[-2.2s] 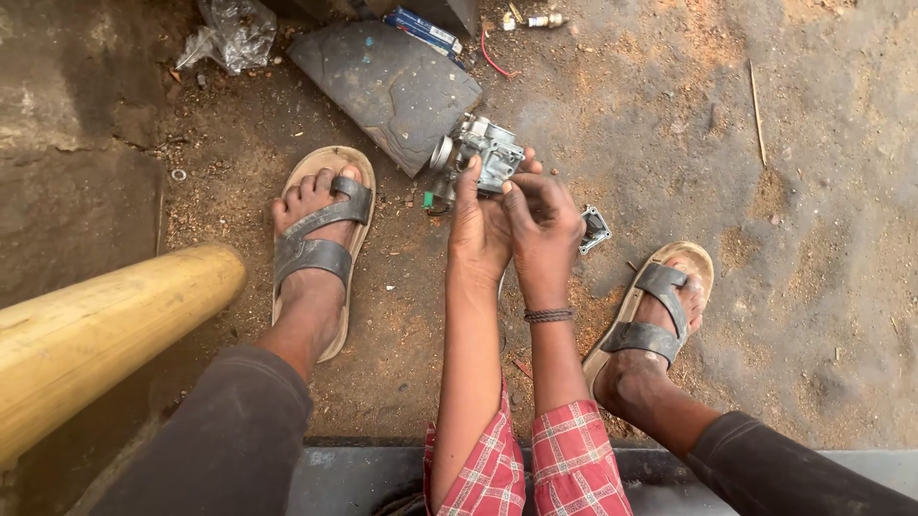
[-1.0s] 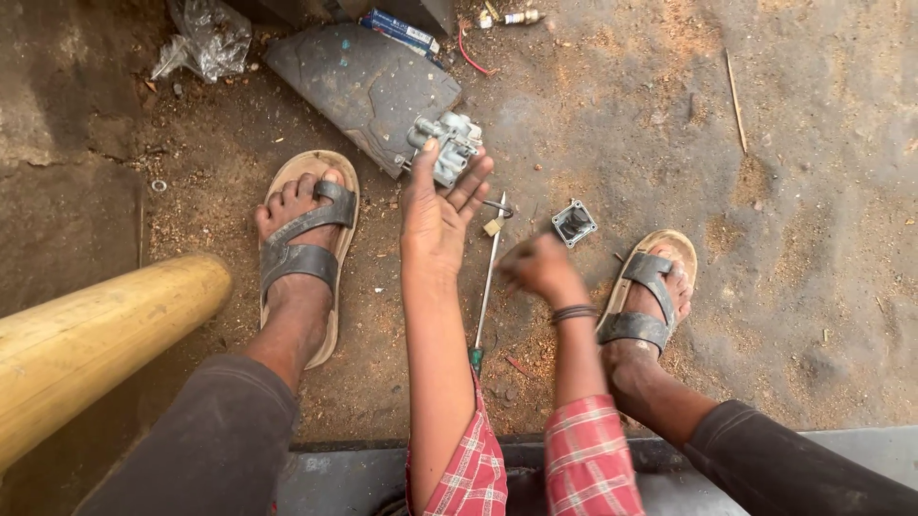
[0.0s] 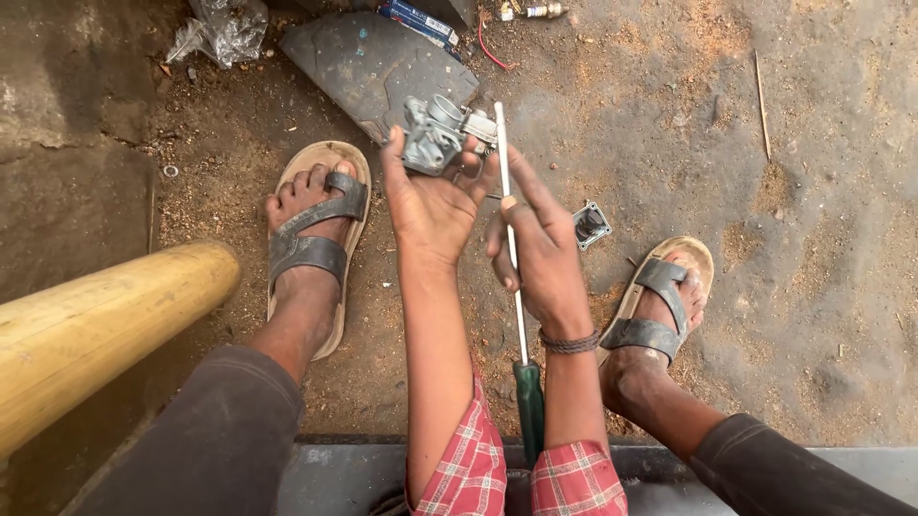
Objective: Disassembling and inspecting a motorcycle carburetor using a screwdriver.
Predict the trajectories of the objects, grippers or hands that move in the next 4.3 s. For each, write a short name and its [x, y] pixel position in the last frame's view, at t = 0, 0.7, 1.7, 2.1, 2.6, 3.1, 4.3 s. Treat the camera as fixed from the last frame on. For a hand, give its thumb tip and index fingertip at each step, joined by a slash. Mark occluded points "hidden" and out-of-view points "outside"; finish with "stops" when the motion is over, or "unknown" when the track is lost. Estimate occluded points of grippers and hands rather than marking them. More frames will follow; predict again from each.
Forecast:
grey metal carburetor body: [432, 135] [393, 119] [396, 121] [390, 124] [396, 119] [413, 118] [403, 124]
long green-handled screwdriver: [518, 287] [469, 340] [467, 335] [466, 334] [471, 331] [481, 334] [472, 340]
left hand: [392, 132]/[447, 127] [354, 116]/[413, 110] [358, 133]/[407, 128] [358, 126]/[407, 125] [365, 111]/[409, 114] [391, 111]/[419, 118] [373, 118]/[410, 117]
right hand: [511, 201]/[508, 149] [442, 240]/[417, 186] [441, 237]/[410, 186] [441, 236]/[409, 188] [435, 225]/[411, 187] [440, 219]/[422, 185] [437, 229]/[420, 193]

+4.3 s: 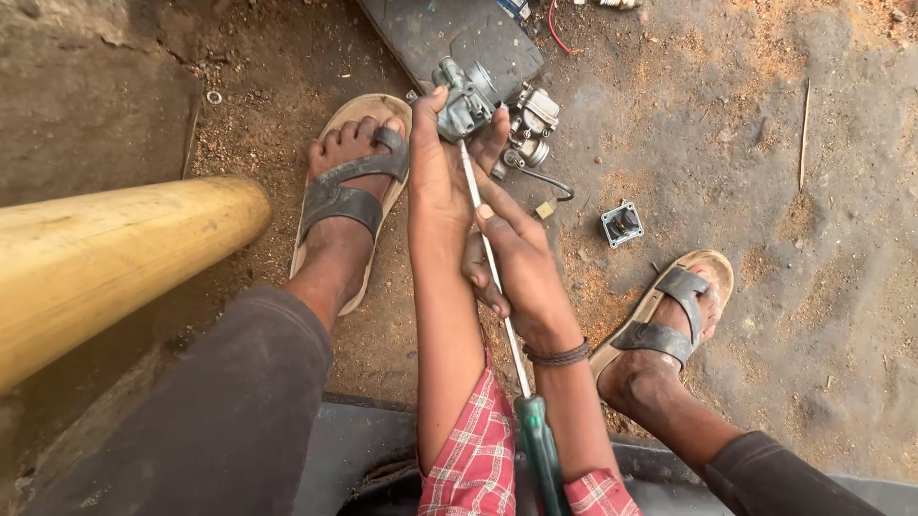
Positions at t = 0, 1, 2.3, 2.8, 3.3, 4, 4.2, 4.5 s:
grey metal carburetor body: [465, 100] [452, 99] [483, 107] [482, 111] [486, 112] [496, 118] stops
long green-handled screwdriver: [509, 330] [501, 330] [515, 345] [513, 333] [518, 336] [529, 323] stops
left hand: [437, 89]/[471, 94] [413, 95]/[469, 91] [478, 99]/[483, 103] [469, 102]/[485, 108] [471, 104]/[492, 112] [483, 112]/[496, 113] stops
right hand: [488, 213]/[471, 173] [479, 204]/[465, 168] [492, 214]/[496, 162] [485, 217]/[491, 170] [496, 204]/[482, 219] [499, 210]/[511, 222] [501, 210]/[495, 200] [505, 204]/[491, 207]

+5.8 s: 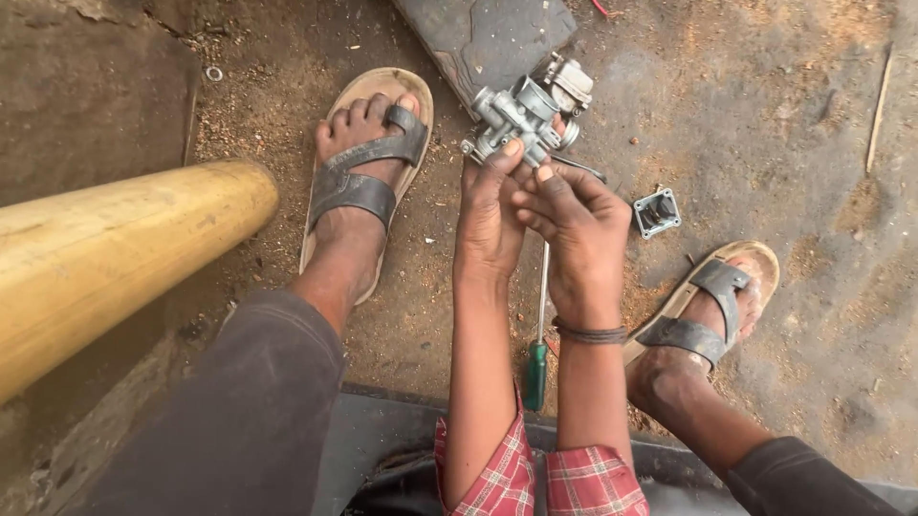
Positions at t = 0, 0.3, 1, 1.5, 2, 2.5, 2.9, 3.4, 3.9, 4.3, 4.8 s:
grey metal carburetor body: [514, 125] [526, 127] [515, 130] [522, 132] [513, 136] [514, 138] [506, 139] [521, 146] [537, 152] [536, 155] [514, 167]
small metal carburetor jet: hidden hidden hidden hidden hidden hidden [544, 182] [648, 221] [637, 227] hidden hidden
left hand: [517, 148]/[530, 128] [529, 150]/[522, 124] [520, 144]/[518, 134] [533, 151]/[518, 131] [520, 153]/[508, 140] [520, 154]/[510, 144] [509, 153]/[505, 139] [518, 152]/[523, 138] [531, 156]/[543, 147] [522, 156]/[545, 151] [476, 168]/[518, 150]
right hand: [551, 175]/[541, 174] [560, 175]/[551, 175] [547, 179]/[539, 174] [551, 180]/[541, 177] [550, 182]/[548, 172] [543, 184]/[537, 178] [562, 189]/[556, 184] [656, 227]/[653, 226] [642, 232]/[639, 232] [652, 227]/[644, 224] [694, 217]/[686, 211]

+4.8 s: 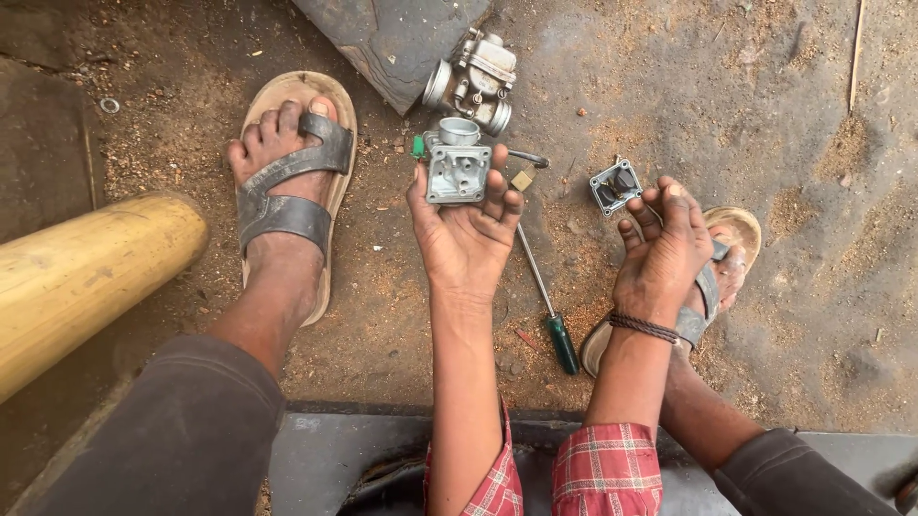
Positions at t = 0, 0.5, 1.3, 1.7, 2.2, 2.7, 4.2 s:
grey metal carburetor body: [458, 163] [433, 176] [462, 167] [460, 174] [494, 162] [518, 166] [433, 228]
left hand: [413, 171]/[461, 143] [393, 188]/[439, 155] [463, 196]/[444, 155] [487, 198]/[439, 167] [511, 189]/[463, 143] [536, 207]/[488, 138] [375, 245]/[396, 170]
right hand: [673, 192]/[665, 185] [655, 180]/[647, 171] [515, 162]/[506, 136] [511, 169]/[499, 133] [546, 151]/[514, 123] [581, 141]/[529, 140] [456, 268]/[490, 180]

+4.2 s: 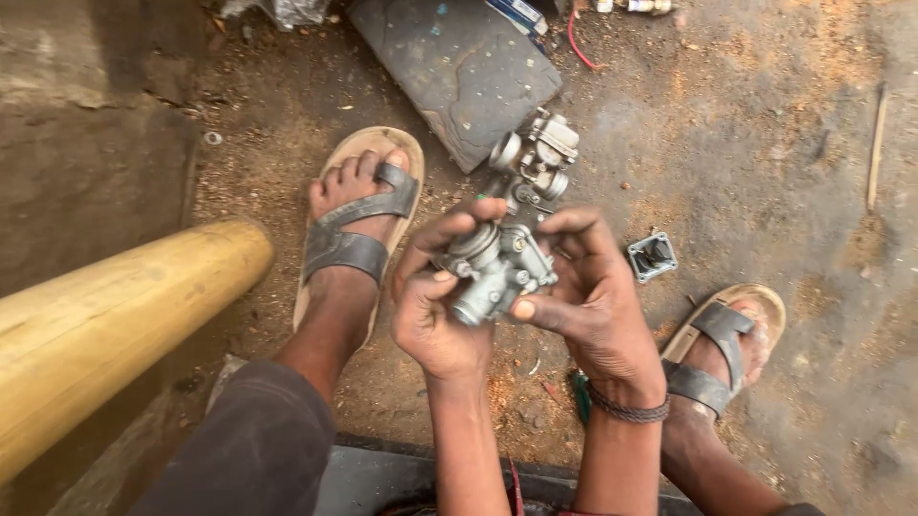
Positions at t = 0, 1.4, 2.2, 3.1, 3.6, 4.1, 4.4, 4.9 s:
grey metal carburetor body: [495, 269] [414, 255] [401, 181] [421, 200] [419, 123] [476, 100] [513, 146] [665, 255]
long green-handled screwdriver: [578, 384] [578, 384] [478, 336] [536, 318] outside outside outside outside
left hand: [442, 280]/[467, 218] [370, 168]/[356, 150] [394, 168]/[369, 139] [426, 190]/[401, 151] [396, 103]/[376, 36] [506, 55]/outside [548, 101]/outside unknown
right hand: [514, 306]/[546, 233] [523, 318]/[529, 311] [473, 275]/[461, 201] [563, 200]/[546, 175] unknown

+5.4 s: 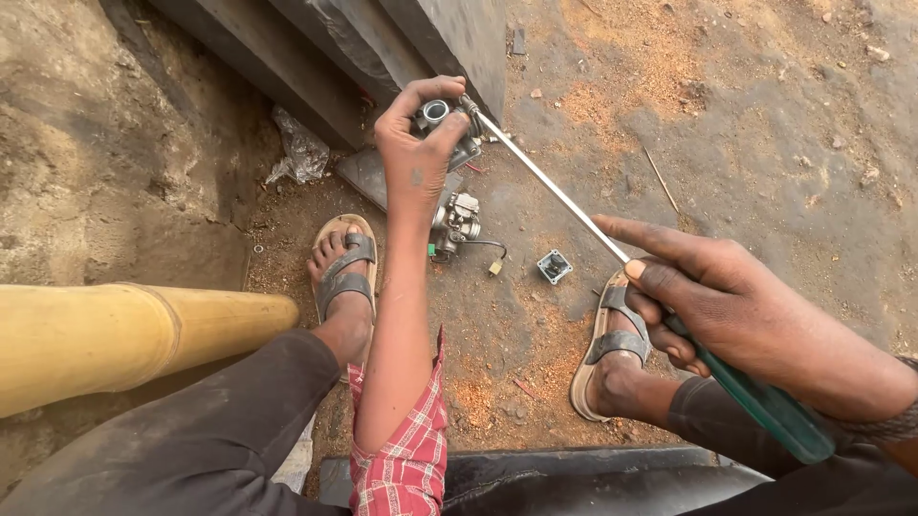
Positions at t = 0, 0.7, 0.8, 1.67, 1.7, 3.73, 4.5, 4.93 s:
grey metal carburetor body: [450, 132] [460, 146] [463, 150] [474, 137] [475, 137] [510, 206] [413, 47] [415, 49]
long green-handled screwdriver: [638, 272] [639, 263] [645, 266] [650, 274] [650, 267] hidden [660, 198] [646, 204]
left hand: [459, 115]/[458, 89] [471, 132]/[475, 106] [476, 137]/[479, 111] [487, 127]/[484, 98] [487, 126]/[484, 96] [524, 182]/[514, 150] [422, 25]/outside [427, 25]/outside
right hand: [636, 271]/[599, 222] [645, 302]/[607, 219] [648, 321]/[610, 227] [639, 281]/[621, 223] [649, 285]/[628, 216] unknown

